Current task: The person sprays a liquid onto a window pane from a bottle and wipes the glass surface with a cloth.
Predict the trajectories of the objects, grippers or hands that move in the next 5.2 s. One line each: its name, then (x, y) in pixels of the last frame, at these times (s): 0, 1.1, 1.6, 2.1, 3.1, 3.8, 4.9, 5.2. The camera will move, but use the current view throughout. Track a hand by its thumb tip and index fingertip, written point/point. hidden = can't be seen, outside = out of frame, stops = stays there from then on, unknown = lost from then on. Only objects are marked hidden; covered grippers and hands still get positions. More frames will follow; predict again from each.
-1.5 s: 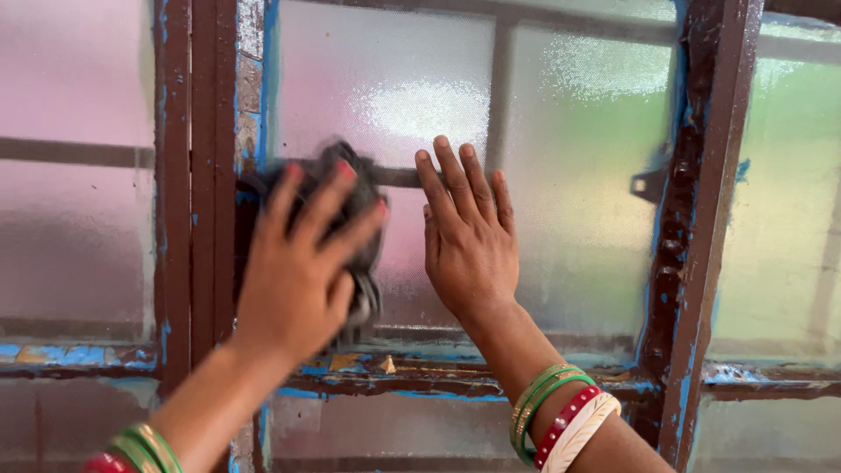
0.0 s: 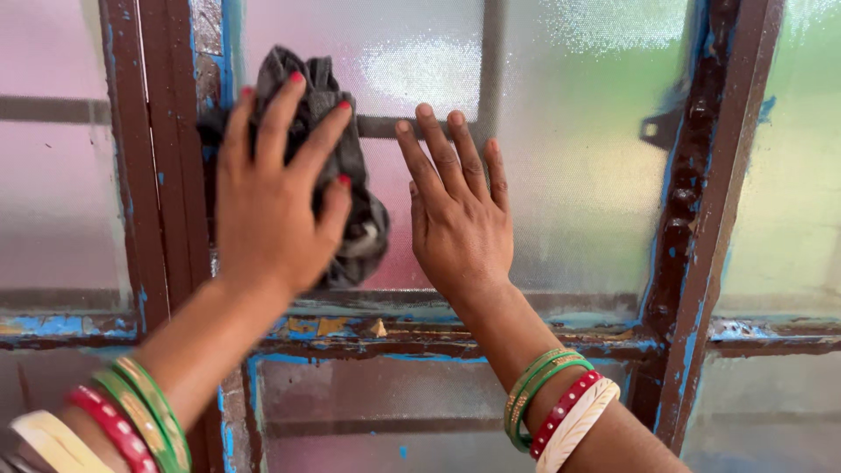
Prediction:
dark grey cloth: (309, 171) (313, 210) (289, 211) (289, 239) (338, 283) (307, 249) (463, 304) (496, 313)
left hand: (350, 191)/(354, 118) (354, 224)/(353, 151) (325, 229)/(328, 158) (319, 256)/(327, 185) (366, 300)/(372, 225) (335, 256)/(324, 181) (483, 318)/(494, 250) (511, 331)/(529, 263)
right hand: (421, 186)/(404, 123) (422, 241)/(412, 183) (423, 240)/(408, 184) (425, 243)/(410, 185) (418, 243)/(404, 185) (416, 245)/(400, 188) (530, 238)/(526, 180) (539, 245)/(537, 192)

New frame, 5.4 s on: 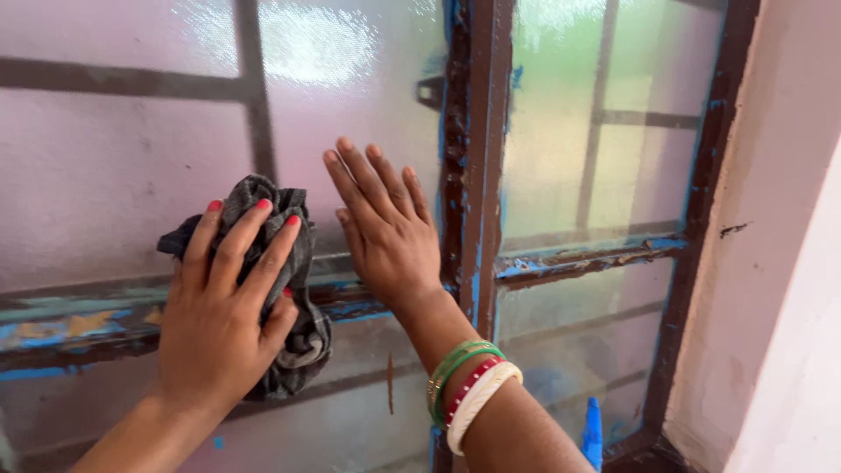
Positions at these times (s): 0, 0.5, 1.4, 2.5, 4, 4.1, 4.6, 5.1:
dark grey cloth: (256, 282) (1, 288) (320, 264) (115, 282) (30, 230) (41, 225) (272, 237) (160, 164)
left hand: (281, 296)/(293, 225) (49, 295)/(37, 212) (352, 274)/(345, 209) (171, 287)/(137, 219) (85, 223)/(35, 145) (95, 216)/(45, 147) (303, 248)/(318, 175) (205, 179)/(190, 88)
right hand: (344, 208)/(330, 154) (346, 198)/(331, 143) (350, 202)/(324, 145) (370, 205)/(341, 155) stops

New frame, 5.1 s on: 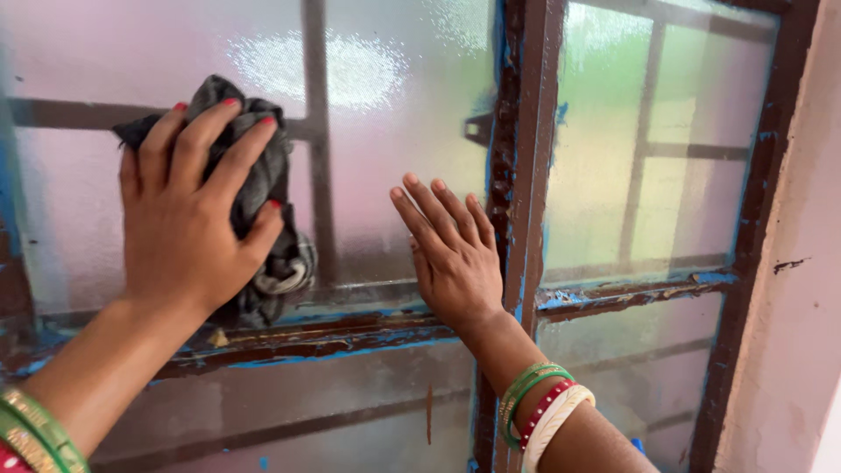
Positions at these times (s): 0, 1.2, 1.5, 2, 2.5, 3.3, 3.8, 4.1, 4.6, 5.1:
dark grey cloth: (236, 197) (210, 223) (139, 163) (271, 184) (317, 132) (304, 170) (314, 186) (255, 206) (290, 241) (272, 228)
left hand: (273, 210)/(268, 129) (250, 225)/(238, 148) (180, 171)/(160, 93) (206, 94)/(180, 19) (147, 135)/(120, 60) (217, 253)/(216, 185) (213, 248)/(210, 174) (211, 247)/(197, 173) (216, 250)/(205, 172) (217, 249)/(205, 175)

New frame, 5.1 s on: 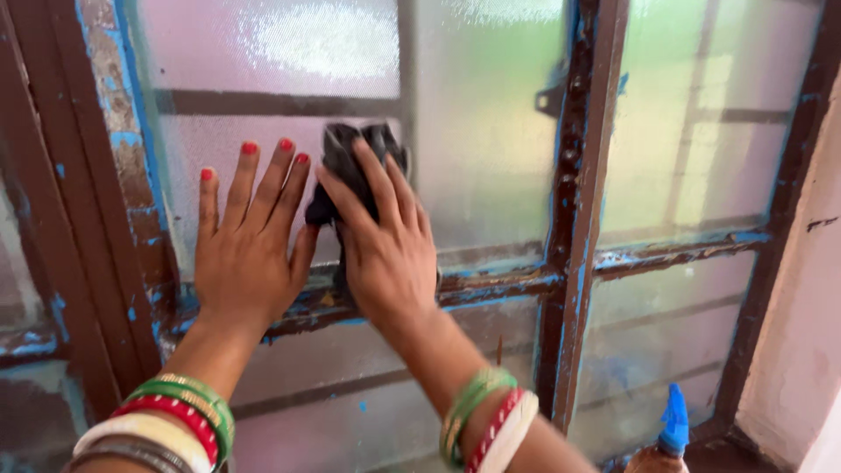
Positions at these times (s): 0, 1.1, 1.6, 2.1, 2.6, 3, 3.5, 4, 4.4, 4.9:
dark grey cloth: (365, 204) (379, 218) (522, 215) (373, 240) (518, 245) (376, 271) (473, 259) (464, 251) (381, 256) (517, 261)
left hand: (313, 225)/(302, 158) (309, 224)/(300, 160) (327, 244)/(342, 190) (317, 241)/(330, 181) (319, 238)/(331, 183) (317, 236)/(328, 182) stops
right hand: (357, 227)/(332, 171) (368, 237)/(356, 171) (503, 212)/(533, 145) (359, 255)/(345, 178) (508, 242)/(534, 179) (358, 282)/(357, 205) (467, 261)/(470, 192) (442, 245)/(471, 185) (386, 272)/(355, 202) (505, 256)/(530, 194)

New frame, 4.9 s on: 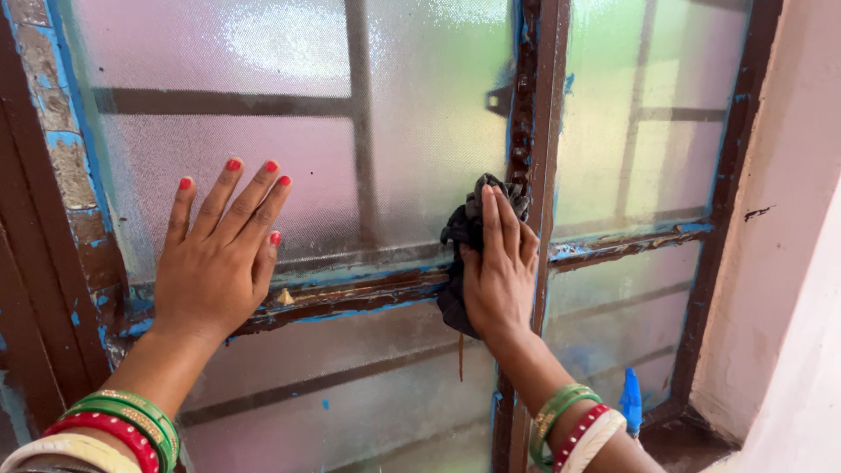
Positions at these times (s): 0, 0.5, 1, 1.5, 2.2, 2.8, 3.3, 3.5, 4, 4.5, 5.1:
dark grey cloth: (478, 252) (326, 256) (456, 235) (455, 250) (463, 259) (324, 261) (462, 252) (481, 256) (381, 282) (449, 282) (474, 283)
left hand: (271, 233)/(286, 180) (264, 232)/(268, 172) (264, 234)/(267, 173) (262, 234)/(263, 170) (263, 235)/(264, 176) (259, 233)/(264, 177) (256, 240)/(264, 182) (278, 276)/(276, 216) (278, 291)/(277, 236) stops
right hand: (468, 249)/(488, 187) (304, 277)/(274, 209) (449, 235)/(452, 166) (439, 235)/(476, 184) (452, 254)/(463, 190) (307, 283)/(267, 222) (459, 256)/(451, 193) (471, 257)/(480, 199) (373, 289)/(346, 231) (435, 273)/(455, 218) (466, 280)/(464, 216)

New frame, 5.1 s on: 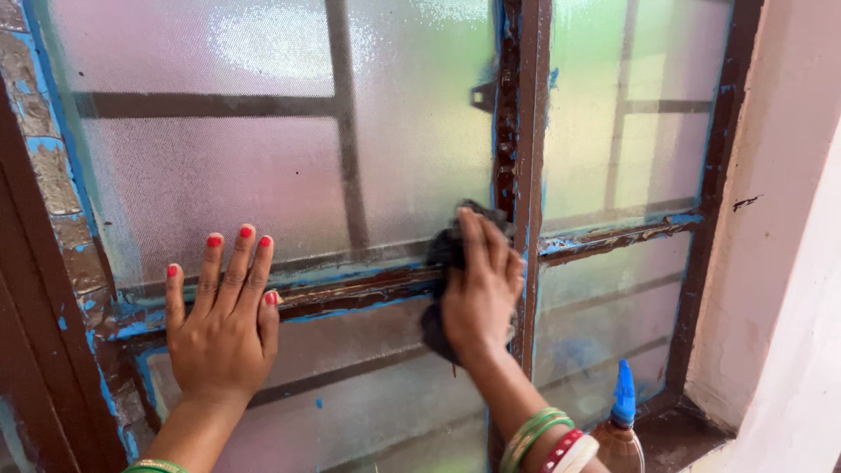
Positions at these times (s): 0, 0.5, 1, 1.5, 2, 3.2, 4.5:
dark grey cloth: (467, 279) (365, 295) (481, 279) (350, 298) (475, 275) (496, 161) (503, 116)
left hand: (266, 294)/(266, 240) (267, 293)/(266, 240) (266, 294)/(265, 240) (265, 293)/(265, 240) (261, 292)/(261, 244) (371, 215)/(371, 155) (424, 170)/(429, 110)
right hand: (459, 276)/(454, 211) (348, 304)/(338, 236) (477, 270)/(467, 215) (334, 304)/(322, 240) (475, 275)/(461, 214) (483, 154)/(484, 90) (489, 107)/(488, 44)

